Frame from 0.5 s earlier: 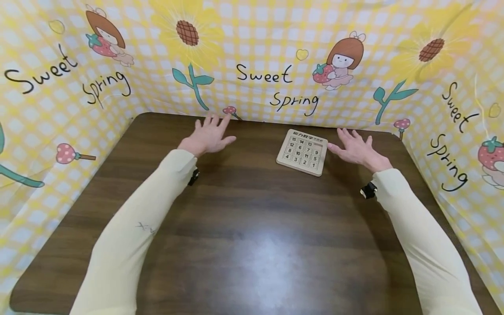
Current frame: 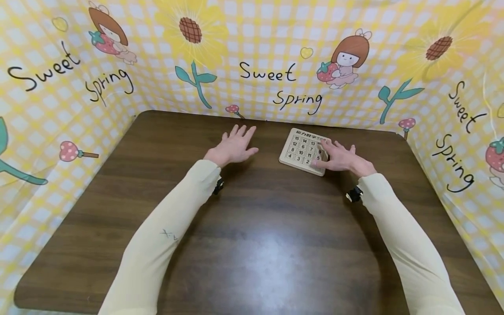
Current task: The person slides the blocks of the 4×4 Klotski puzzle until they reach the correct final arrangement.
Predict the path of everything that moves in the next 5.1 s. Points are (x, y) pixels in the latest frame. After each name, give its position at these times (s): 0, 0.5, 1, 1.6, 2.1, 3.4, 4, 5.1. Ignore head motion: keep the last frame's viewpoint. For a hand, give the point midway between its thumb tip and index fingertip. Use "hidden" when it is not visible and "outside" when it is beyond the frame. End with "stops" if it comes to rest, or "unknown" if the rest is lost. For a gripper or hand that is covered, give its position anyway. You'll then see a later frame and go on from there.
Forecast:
wooden sliding number puzzle: (305, 151) (304, 153) (293, 166) (283, 180) (276, 191) (276, 193) hidden (275, 193)
left hand: (249, 138) (263, 142) (265, 155) (258, 178) (251, 192) unknown
right hand: (307, 151) (302, 157) (293, 171) unknown

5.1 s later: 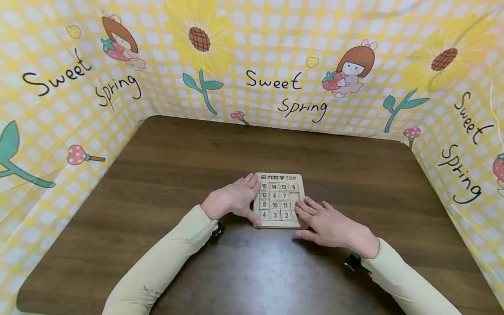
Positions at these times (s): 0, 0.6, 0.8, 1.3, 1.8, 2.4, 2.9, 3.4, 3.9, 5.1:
right hand: (287, 218) (284, 212) (283, 209) (288, 224) (286, 234) (284, 223) (281, 228) unknown

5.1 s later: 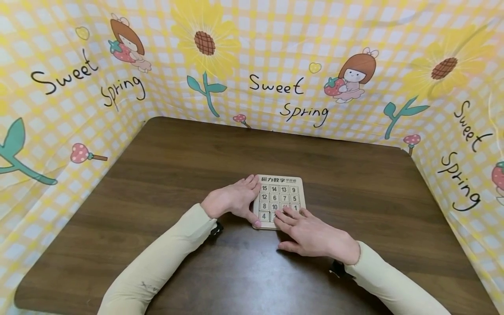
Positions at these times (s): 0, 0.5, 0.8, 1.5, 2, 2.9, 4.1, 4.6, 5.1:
right hand: (268, 231) (278, 231) (272, 228) (255, 230) (256, 229) (265, 224) (256, 223) (256, 227) (255, 210)

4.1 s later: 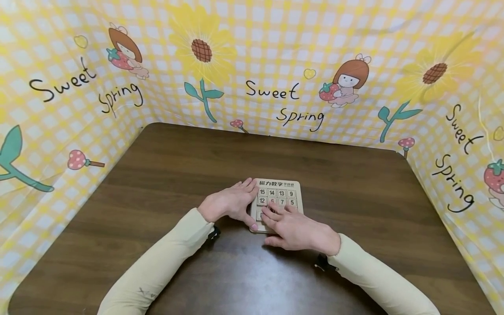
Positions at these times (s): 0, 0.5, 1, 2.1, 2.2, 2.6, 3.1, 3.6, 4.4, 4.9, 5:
right hand: (254, 227) (254, 231) (253, 215) (254, 224) (254, 222) (258, 207) (255, 205) (254, 212) (267, 203) stops

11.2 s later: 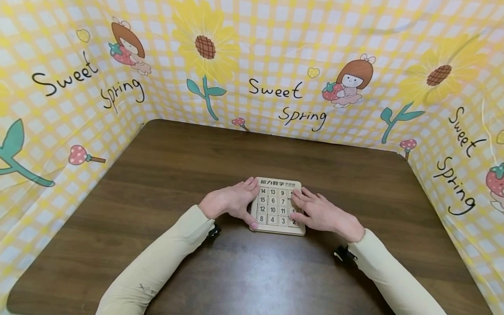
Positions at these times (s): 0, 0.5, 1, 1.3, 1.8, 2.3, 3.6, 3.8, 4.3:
right hand: (282, 204) (284, 214) (284, 224) (284, 221) (284, 214) (286, 228) (284, 227) (281, 228) unknown

